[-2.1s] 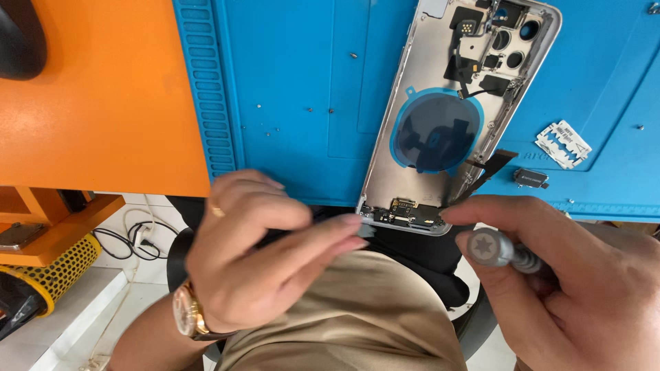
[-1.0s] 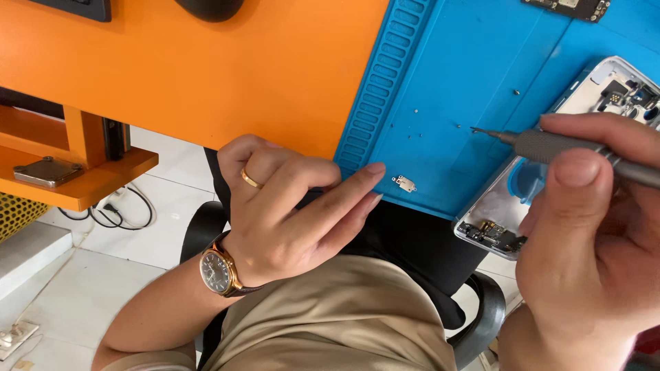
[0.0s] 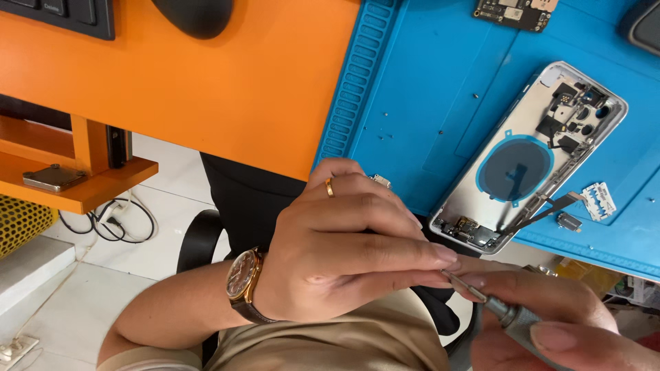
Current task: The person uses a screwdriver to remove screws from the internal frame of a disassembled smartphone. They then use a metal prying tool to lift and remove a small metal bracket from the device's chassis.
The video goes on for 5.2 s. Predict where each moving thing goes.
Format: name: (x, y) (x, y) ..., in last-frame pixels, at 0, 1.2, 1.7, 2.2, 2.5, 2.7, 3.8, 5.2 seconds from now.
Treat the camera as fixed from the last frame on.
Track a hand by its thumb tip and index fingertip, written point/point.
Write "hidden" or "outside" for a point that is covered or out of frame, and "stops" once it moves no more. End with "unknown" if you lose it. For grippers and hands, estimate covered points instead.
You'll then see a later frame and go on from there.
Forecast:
gray precision screwdriver: (531, 330) (540, 338) (540, 289) (528, 280) (506, 292) (506, 282) (494, 253) (482, 250)
left hand: (439, 277)/(445, 255) (447, 270)/(463, 261) (450, 214)/(468, 195) (449, 201)/(470, 194) (455, 211)/(467, 195) (447, 223)/(467, 189) (437, 225)/(460, 188) (441, 229)/(466, 191)
right hand: (521, 337)/(510, 302) (523, 348)/(495, 298) (533, 290)/(521, 255) (514, 274)/(506, 244) (483, 283)/(494, 251) (481, 282)/(490, 249) (485, 284)/(520, 260) (465, 277)/(491, 240)

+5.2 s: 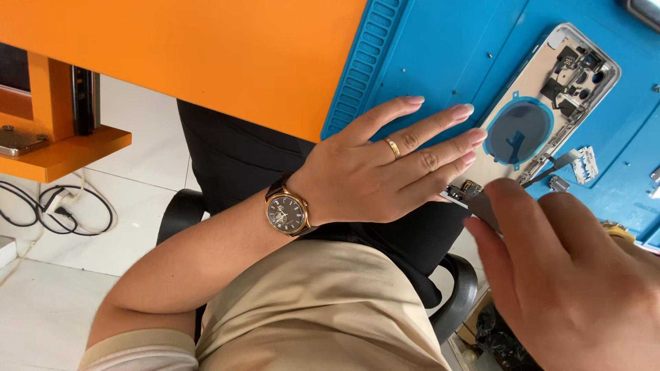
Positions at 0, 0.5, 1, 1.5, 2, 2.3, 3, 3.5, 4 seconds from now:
gray precision screwdriver: (485, 210) (515, 231) (507, 286) (472, 253) (468, 253) (475, 257) (468, 252) (617, 258) (618, 201)
open silver smartphone chassis: (527, 122) (536, 116) (557, 111) (550, 115) (546, 117) (547, 116) (537, 121) stops
left hand: (453, 186)/(477, 149) (469, 203)/(479, 148) (476, 187)/(485, 178) (475, 189)/(472, 181) (464, 192)/(466, 181) (461, 190)/(469, 181) (427, 141)/(441, 109) (410, 108)/(433, 103) (416, 118)/(431, 114)
right hand: (468, 238)/(493, 200) (478, 225)/(495, 204) (505, 251)/(491, 242) (473, 202)/(468, 190) (468, 201)/(464, 195) (472, 209)/(465, 197) (476, 198)/(461, 201) (604, 217)/(593, 211) (578, 193)/(582, 189)

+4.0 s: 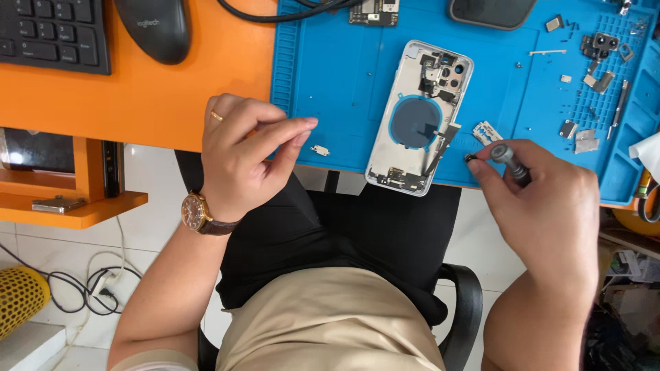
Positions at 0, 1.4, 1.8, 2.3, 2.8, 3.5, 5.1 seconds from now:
gray precision screwdriver: (510, 163) (439, 168) (479, 234) (412, 228) (407, 230) (404, 232) hidden
open silver smartphone chassis: (420, 118) (420, 118) (424, 114) (426, 113) (423, 115) (423, 113) (416, 105)
small dark rectangular metal module: (471, 159) hidden (380, 165) (383, 164) (381, 163) (380, 163) hidden
left hand: (304, 127)/(313, 122) (313, 147)/(315, 135) (374, 181)/(381, 164) (378, 176)/(386, 164) (369, 175)/(380, 162) (367, 176)/(379, 163) (366, 170)/(375, 156)
right hand: (478, 164)/(483, 161) (407, 165)/(408, 162) (453, 204)/(447, 203) (407, 192)/(401, 183) (401, 195)/(394, 185) (403, 195)/(396, 189) (432, 236)/(420, 207)

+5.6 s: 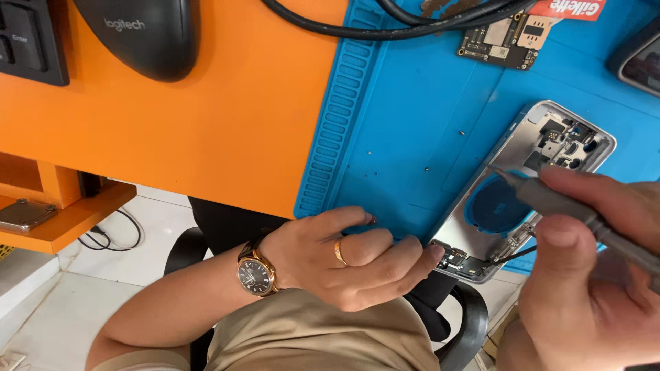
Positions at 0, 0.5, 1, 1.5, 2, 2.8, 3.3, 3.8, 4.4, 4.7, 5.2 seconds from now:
gray precision screwdriver: (577, 214) (588, 308) (486, 322) (467, 314) (469, 312) (517, 321) (518, 323) (519, 324) (522, 314) (483, 282) (497, 284)
open silver smartphone chassis: (516, 194) (508, 194) (517, 190) (514, 190) (513, 191) (497, 199) (497, 198) (498, 198) (499, 199) (495, 201) (492, 200)
tiny metal screw: (461, 133) (462, 205) (462, 259) (450, 254) (448, 253) hidden hidden hidden hidden hidden hidden
left hand: (418, 276)/(437, 249) (423, 296)/(428, 271) (439, 267)/(433, 257) (426, 277)/(438, 257) (426, 275)/(438, 255) (412, 278)/(422, 262) (414, 277)/(424, 263) (414, 276)/(423, 262) (416, 276)/(422, 257) (410, 278)/(424, 258) (405, 276)/(418, 258)
right hand: (557, 214)/(552, 177) (600, 282)/(528, 276) (478, 312)/(491, 314) (452, 331)/(463, 322) (459, 329)/(468, 321) (490, 326)/(493, 281) (490, 329)/(491, 282) (492, 330)/(494, 282) (484, 328)/(485, 280) (485, 351)/(481, 280) (489, 321)/(505, 276)

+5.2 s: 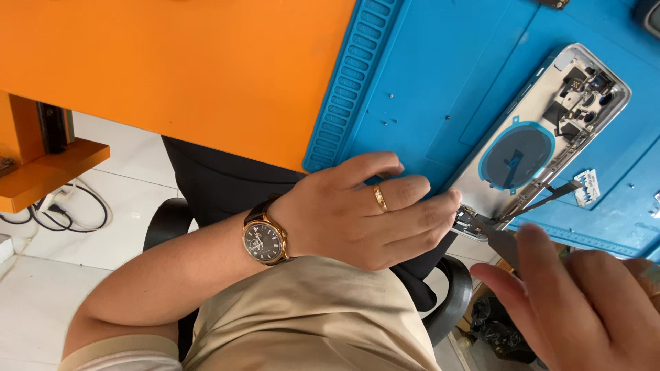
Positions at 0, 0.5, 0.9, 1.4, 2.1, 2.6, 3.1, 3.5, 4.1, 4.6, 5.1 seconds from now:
gray precision screwdriver: (505, 245) (499, 236) (496, 230) (490, 227) (490, 225) (498, 237) (511, 247) (511, 247) (507, 244) (508, 246) (501, 248)
left hand: (436, 228)/(443, 213) (444, 231)/(449, 209) (443, 229)/(445, 213) (440, 227)/(447, 210) (444, 229)/(449, 210) (442, 230)/(445, 211) (441, 227)/(441, 215) (446, 225)/(444, 208) (444, 225)/(442, 213) (449, 229)/(447, 206) (463, 220)/(431, 209)
right hand: (494, 282)/(516, 236) (521, 319)/(504, 243) (511, 286)/(500, 223) (508, 291)/(498, 224) (518, 307)/(495, 232) (497, 273)/(505, 222) (482, 277)/(526, 247) (482, 270)/(550, 283) (492, 271)/(537, 249) (481, 270)/(533, 253) (482, 276)/(517, 240)

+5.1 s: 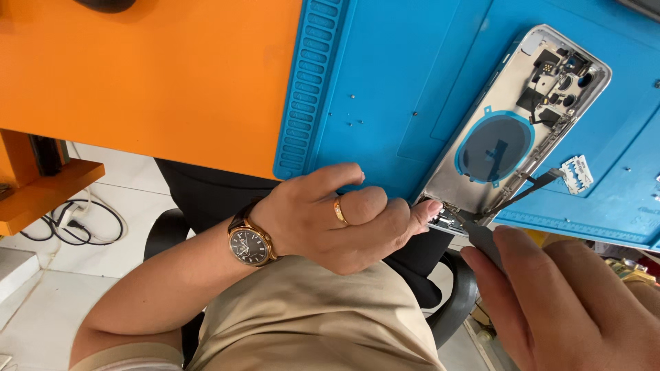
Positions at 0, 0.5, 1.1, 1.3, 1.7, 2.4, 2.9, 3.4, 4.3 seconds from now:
gray precision screwdriver: (486, 242) (484, 242) (484, 239) (483, 239) (483, 240) (488, 248) (464, 265) (435, 284) (457, 315)
left hand: (434, 218)/(401, 208) (427, 225)/(433, 206) (425, 225)/(431, 189) (425, 227)/(431, 190) (403, 224)/(431, 206) (412, 232)/(431, 205) (414, 229)/(425, 217) (401, 273)/(394, 233) (389, 204)/(394, 185)
right hand: (469, 272)/(500, 234) (474, 277)/(500, 233) (475, 278)/(497, 230) (478, 279)/(496, 229) (477, 277)/(498, 231) (485, 290)/(504, 235) (538, 335)/(533, 334) (444, 244)/(436, 221) (434, 252)/(447, 247)

